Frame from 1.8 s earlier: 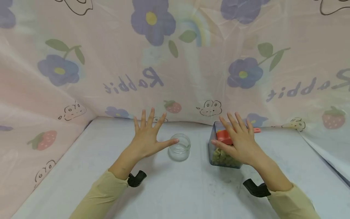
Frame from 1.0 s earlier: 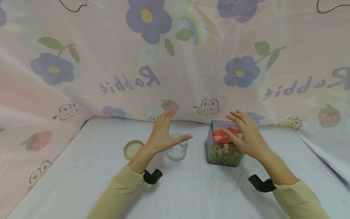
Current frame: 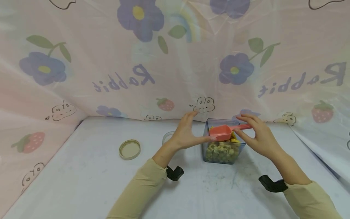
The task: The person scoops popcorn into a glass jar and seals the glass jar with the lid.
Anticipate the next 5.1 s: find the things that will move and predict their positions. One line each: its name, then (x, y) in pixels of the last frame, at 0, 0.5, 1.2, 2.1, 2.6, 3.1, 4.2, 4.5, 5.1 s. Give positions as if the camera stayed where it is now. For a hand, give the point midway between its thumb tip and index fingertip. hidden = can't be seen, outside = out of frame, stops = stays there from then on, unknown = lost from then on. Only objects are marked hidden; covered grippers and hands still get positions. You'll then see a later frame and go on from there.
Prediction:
red plastic scoop: (225, 132) (225, 132) (225, 132) (227, 127) (235, 123) (233, 125) (224, 129) stops
left hand: (208, 124) (215, 127) (218, 127) stops
right hand: (238, 125) (240, 127) (240, 131) (245, 124) (253, 119) (248, 121) (236, 125) (239, 127) (239, 128)

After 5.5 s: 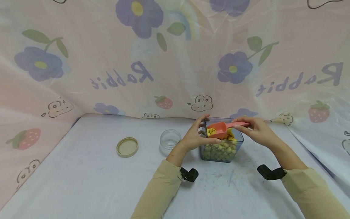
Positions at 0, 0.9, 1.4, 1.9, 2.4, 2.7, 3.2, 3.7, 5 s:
red plastic scoop: (222, 129) (225, 127) (226, 126) (227, 127) (226, 126) (224, 129) (223, 130) (221, 132) (206, 136)
left hand: (216, 127) (216, 126) (216, 127) (216, 126) (214, 127) (214, 128) (211, 131) (204, 134) (174, 135)
right hand: (236, 126) (241, 128) (242, 127) (242, 128) (243, 128) (242, 130) (242, 131) (240, 133) (225, 141)

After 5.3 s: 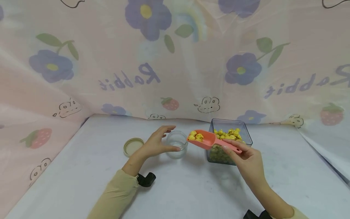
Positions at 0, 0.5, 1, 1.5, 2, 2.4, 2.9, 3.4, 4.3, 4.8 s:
red plastic scoop: (208, 140) (204, 140) (199, 141) (197, 141) (196, 141) (195, 141) (194, 138) (194, 139) (197, 143) (197, 142)
right hand: (227, 145) (221, 145) (216, 147) (213, 147) (211, 147) (208, 145) (206, 140) (207, 141) (211, 152) (212, 152)

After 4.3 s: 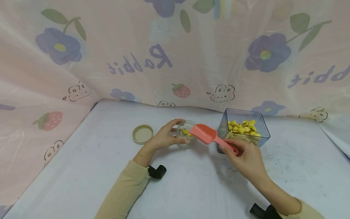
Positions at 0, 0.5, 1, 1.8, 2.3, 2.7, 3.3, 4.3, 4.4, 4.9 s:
red plastic scoop: (209, 135) (209, 134) (216, 129) (240, 124) (248, 123) (255, 122) (260, 124) (266, 124) stops
left hand: (188, 131) (188, 132) (188, 132) (194, 129) (204, 126) (213, 123) (224, 120) (235, 119) (235, 119) (237, 120)
right hand: (224, 145) (225, 145) (236, 142) (261, 137) (270, 136) (277, 136) (284, 136) (291, 135) (291, 133) (291, 127)

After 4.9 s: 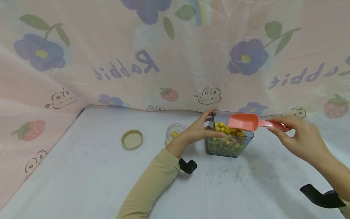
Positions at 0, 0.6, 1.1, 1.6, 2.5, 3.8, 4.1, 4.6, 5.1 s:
red plastic scoop: (249, 122) (249, 123) (246, 125) (241, 127) (232, 130) (235, 127) (236, 125) (237, 123) (238, 121)
right hand: (272, 125) (272, 123) (264, 123) (255, 124) (246, 131) (253, 127) (254, 126) (256, 125) (257, 124)

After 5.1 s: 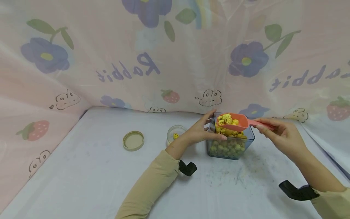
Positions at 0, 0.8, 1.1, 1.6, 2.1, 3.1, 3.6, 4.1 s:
red plastic scoop: (239, 122) (231, 122) (225, 124) (211, 129) (203, 132) (196, 137) stops
left hand: (223, 122) (208, 126) (198, 125) (183, 127) (179, 133) (177, 135) stops
right hand: (258, 125) (251, 126) (244, 128) (231, 135) (222, 139) (211, 145) (210, 144) (208, 142)

